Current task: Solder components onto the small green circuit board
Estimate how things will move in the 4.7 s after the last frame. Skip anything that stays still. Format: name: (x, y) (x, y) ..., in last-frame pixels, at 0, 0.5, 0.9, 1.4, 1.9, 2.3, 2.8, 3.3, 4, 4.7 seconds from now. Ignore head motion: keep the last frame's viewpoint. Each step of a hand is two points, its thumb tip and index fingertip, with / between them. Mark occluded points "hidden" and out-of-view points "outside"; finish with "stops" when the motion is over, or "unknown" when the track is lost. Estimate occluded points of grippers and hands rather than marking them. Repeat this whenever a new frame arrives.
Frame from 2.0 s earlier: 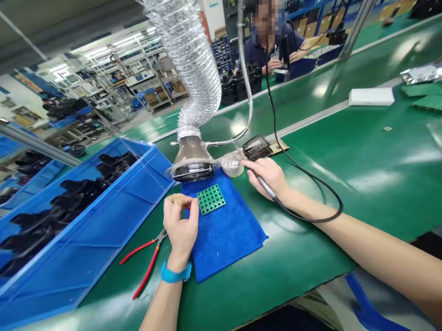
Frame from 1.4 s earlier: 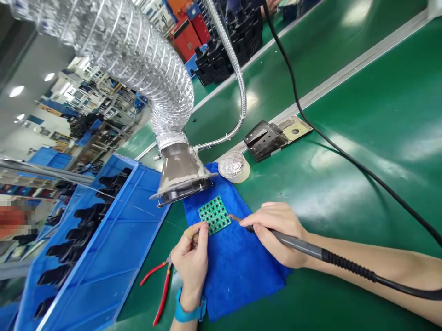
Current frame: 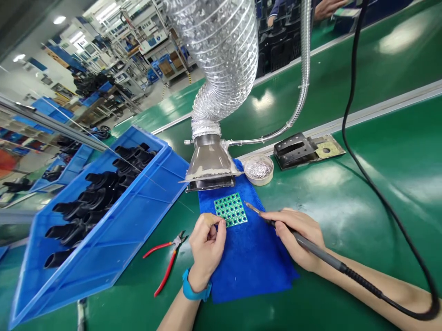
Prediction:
soldering iron: (303, 241) (307, 267) (296, 268) (293, 265) (292, 266) (294, 266) (296, 269) (320, 246) (273, 235) (267, 231)
solder wire: (220, 219) (214, 223) (219, 222) (221, 220) (231, 222) (233, 224) (225, 221) (200, 218) (207, 200) (218, 200)
left hand: (222, 220)/(224, 224) (216, 221)/(212, 228) (221, 223)/(221, 228) (222, 220)/(223, 225) (232, 223)/(233, 229) (233, 225)/(235, 229) (226, 223)/(228, 226) (199, 221)/(194, 226) (205, 202)/(209, 203) (215, 202)/(220, 203)
right hand: (277, 219)/(261, 217) (279, 243)/(266, 232) (274, 241)/(257, 235) (270, 241)/(255, 235) (268, 242)/(255, 236) (270, 242)/(257, 237) (274, 243)/(259, 240) (293, 219)/(277, 210) (254, 217)/(243, 214) (246, 212)/(238, 210)

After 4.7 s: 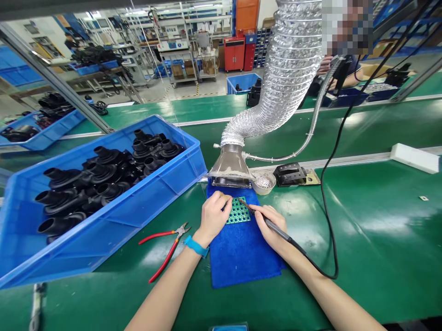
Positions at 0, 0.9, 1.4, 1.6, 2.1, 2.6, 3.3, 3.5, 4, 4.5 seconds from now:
soldering iron: (271, 225) (274, 226) (307, 221) (295, 212) (282, 224) (275, 222) (280, 227) (278, 227) stops
solder wire: (231, 198) (232, 197) (215, 199) (214, 204) (223, 207) (219, 203) (224, 208) (225, 209) (231, 210) (231, 210)
left hand: (230, 198)/(232, 201) (231, 197)/(234, 197) (211, 204)/(208, 207) (211, 209)/(206, 212) (220, 209)/(215, 213) (216, 208)/(212, 212) (223, 209)/(223, 213) (226, 210)/(225, 215) (231, 211)/(231, 214) (232, 212)/(233, 215)
right hand: (256, 210)/(248, 208) (257, 211)/(249, 209) (293, 203)/(283, 195) (285, 196)/(278, 188) (266, 207)/(257, 206) (260, 207)/(252, 206) (264, 211)/(254, 211) (261, 212)/(252, 211) stops

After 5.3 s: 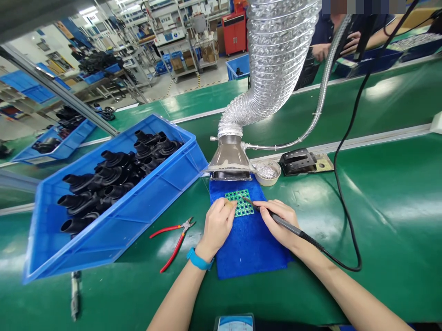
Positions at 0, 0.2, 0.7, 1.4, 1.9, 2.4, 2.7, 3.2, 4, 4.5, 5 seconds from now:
soldering iron: (280, 221) (279, 220) (281, 219) (279, 214) (279, 209) (320, 203) (303, 197) (287, 217) (291, 219) (284, 224) (281, 225)
left hand: (235, 206)/(238, 208) (234, 206)/(237, 206) (233, 206)/(236, 206) (234, 207)/(236, 205) (233, 208)/(235, 208) (227, 206)/(227, 207) (227, 208)/(227, 209) (233, 204)/(235, 204) (229, 204)/(232, 204) (232, 206)/(235, 207) (236, 206)/(239, 205)
right hand: (261, 206)/(252, 205) (262, 206)/(252, 206) (262, 204)/(252, 206) (261, 202)/(251, 204) (261, 199)/(250, 201) (299, 184)/(285, 182) (290, 181)/(280, 176) (269, 201)/(257, 205) (271, 202)/(260, 204) (266, 207)/(255, 210) (263, 209)/(253, 210)

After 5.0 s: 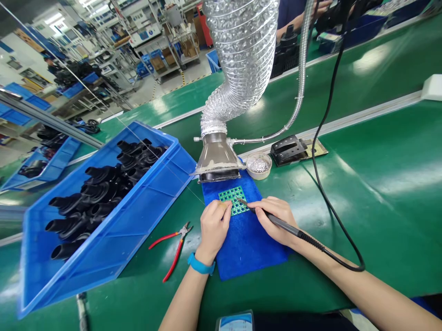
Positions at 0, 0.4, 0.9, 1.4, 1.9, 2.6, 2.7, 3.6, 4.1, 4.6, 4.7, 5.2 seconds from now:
soldering iron: (276, 221) (276, 223) (278, 222) (278, 219) (295, 192) (278, 222) (277, 222) (285, 230) (280, 229) (280, 231) (281, 232) (284, 231)
solder wire: (230, 202) (233, 201) (227, 199) (222, 206) (221, 205) (219, 206) (219, 206) (227, 210) (232, 208) (235, 205) (231, 205) (216, 205)
left hand: (230, 206)/(233, 204) (231, 207)/(235, 200) (224, 206)/(229, 201) (222, 206)/(224, 207) (220, 208)/(220, 212) (219, 208)/(218, 212) (220, 208)/(218, 212) (226, 211)/(228, 212) (232, 211)/(235, 210) (233, 211)/(238, 205) (230, 209)/(233, 206) (215, 208)/(214, 211)
right hand: (256, 206)/(246, 209) (256, 208)/(246, 210) (257, 207)/(247, 211) (258, 205)/(248, 209) (283, 176)/(272, 172) (259, 207)/(247, 210) (257, 208)/(247, 210) (263, 212)/(253, 215) stops

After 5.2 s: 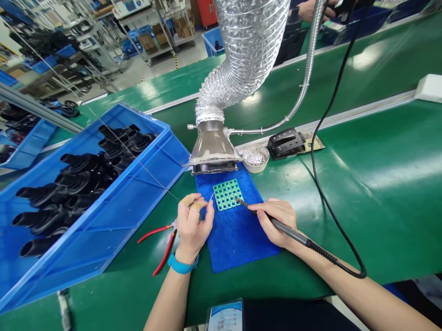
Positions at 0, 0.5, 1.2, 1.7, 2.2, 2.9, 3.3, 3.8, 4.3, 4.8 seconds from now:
soldering iron: (280, 225) (277, 222) (283, 221) (312, 197) (309, 208) (283, 218) (286, 219) (291, 234) (280, 239) (277, 243)
solder wire: (211, 199) (215, 201) (216, 201) (215, 200) (223, 199) (222, 200) (219, 200) (222, 203) (221, 205) (229, 204)
left hand: (209, 202)/(208, 204) (214, 203)/(213, 205) (215, 203)/(214, 204) (211, 205)/(211, 206) (222, 200)/(221, 203) (222, 201)/(222, 204) (217, 201)/(217, 203) (221, 204)/(222, 206) (221, 205)/(223, 208) (229, 208)/(234, 207)
right hand: (259, 208)/(248, 211) (256, 205)/(245, 209) (261, 205)/(251, 209) (292, 174)/(279, 167) (282, 188)/(272, 190) (261, 203)/(252, 204) (263, 203)/(254, 204) (269, 213)/(256, 213) (260, 219)/(248, 217) (258, 222)/(246, 222)

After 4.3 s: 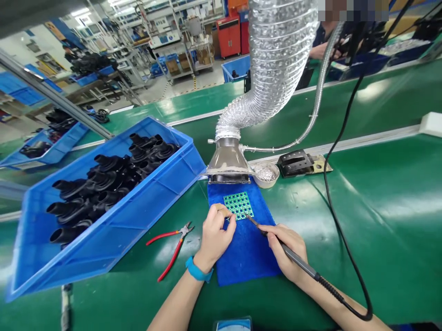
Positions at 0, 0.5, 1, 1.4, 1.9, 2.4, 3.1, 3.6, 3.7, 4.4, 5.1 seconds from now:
soldering iron: (290, 254) (287, 257) (289, 261) (290, 259) (307, 243) (292, 212) (276, 249) (273, 250) (278, 253) (284, 245) (295, 245)
solder wire: (232, 214) (239, 214) (233, 212) (230, 212) (229, 212) (234, 216) (256, 235) (255, 233) (257, 233) (246, 224) (214, 204)
left hand: (232, 215)/(234, 218) (240, 219)/(244, 218) (233, 218)/(237, 217) (230, 216)/(233, 215) (228, 216)/(232, 215) (234, 220)/(238, 220) (256, 243)/(258, 240) (256, 243)/(259, 241) (255, 242)/(256, 240) (237, 226)/(235, 229) (208, 205)/(208, 206)
right hand: (270, 232)/(259, 229) (268, 235)/(256, 233) (269, 238)/(258, 236) (271, 237)/(260, 234) (288, 219)/(276, 213) (280, 192)/(274, 182) (257, 230)/(253, 219) (256, 234)/(257, 229) (262, 235)/(259, 231) (271, 228)/(264, 226) (272, 225)/(264, 212)

